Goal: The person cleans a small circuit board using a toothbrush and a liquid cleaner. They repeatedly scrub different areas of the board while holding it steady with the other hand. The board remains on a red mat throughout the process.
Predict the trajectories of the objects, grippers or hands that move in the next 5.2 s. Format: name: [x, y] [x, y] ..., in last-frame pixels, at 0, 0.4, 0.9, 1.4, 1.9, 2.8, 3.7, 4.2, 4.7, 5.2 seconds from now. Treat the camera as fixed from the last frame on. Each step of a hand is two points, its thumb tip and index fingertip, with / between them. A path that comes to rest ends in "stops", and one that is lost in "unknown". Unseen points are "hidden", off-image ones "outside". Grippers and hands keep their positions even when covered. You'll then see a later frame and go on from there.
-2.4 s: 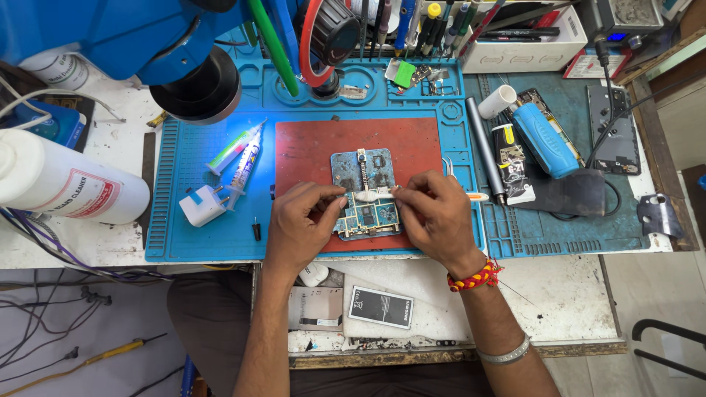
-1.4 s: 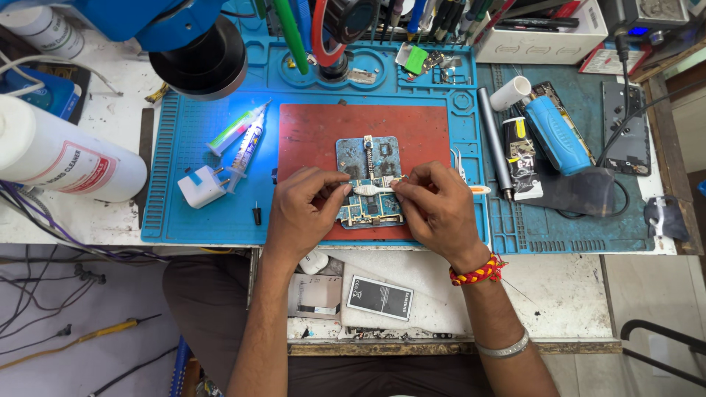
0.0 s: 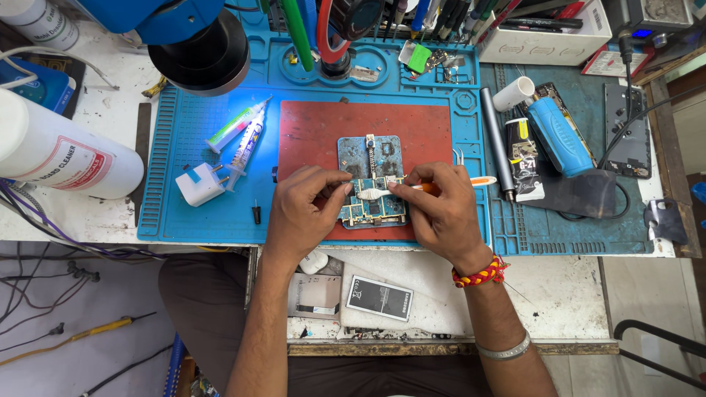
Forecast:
left hand: [348, 187]/[348, 179] [347, 187]/[347, 179] [349, 188]/[347, 180] [349, 188]/[347, 180] [348, 189]/[347, 179] [356, 193]/[352, 178] [379, 239]/[356, 170] [382, 240]/[356, 169] [376, 233]/[357, 174] [347, 181]/[350, 174]
right hand: [418, 201]/[392, 186] [420, 192]/[401, 178] [419, 196]/[393, 181] [416, 191]/[396, 179] [418, 192]/[395, 179] [413, 213]/[392, 178] [414, 220]/[394, 185] [414, 204]/[394, 180] [413, 200]/[391, 188] [416, 195]/[392, 183]

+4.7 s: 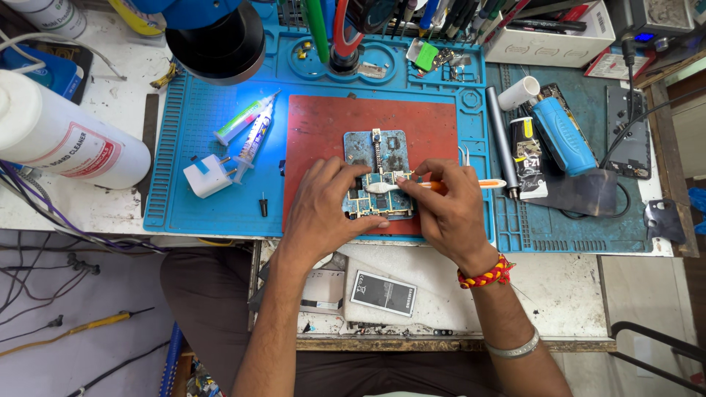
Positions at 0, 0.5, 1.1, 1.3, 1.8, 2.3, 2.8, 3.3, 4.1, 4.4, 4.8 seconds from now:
white and orange toothbrush: [436, 185] [437, 182] [441, 181] [437, 183] [439, 182] [435, 185] [440, 177] [442, 175] [448, 171] [439, 177] [442, 179]
left hand: [384, 227]/[366, 168] [358, 174]/[359, 168] [359, 172]/[363, 168] [364, 179]/[361, 170] [361, 177]/[360, 170] [360, 176]/[359, 169] [361, 177]/[360, 170] [362, 176]/[361, 170] [358, 176]/[358, 169] stops
right hand: [420, 196]/[400, 182] [424, 190]/[401, 177] [428, 189]/[406, 174] [422, 190]/[404, 174] [422, 190]/[405, 175] [424, 195]/[401, 182] [429, 191]/[404, 178] [431, 188]/[406, 175] [435, 180]/[415, 167] [416, 186]/[406, 181] [420, 186]/[408, 179]

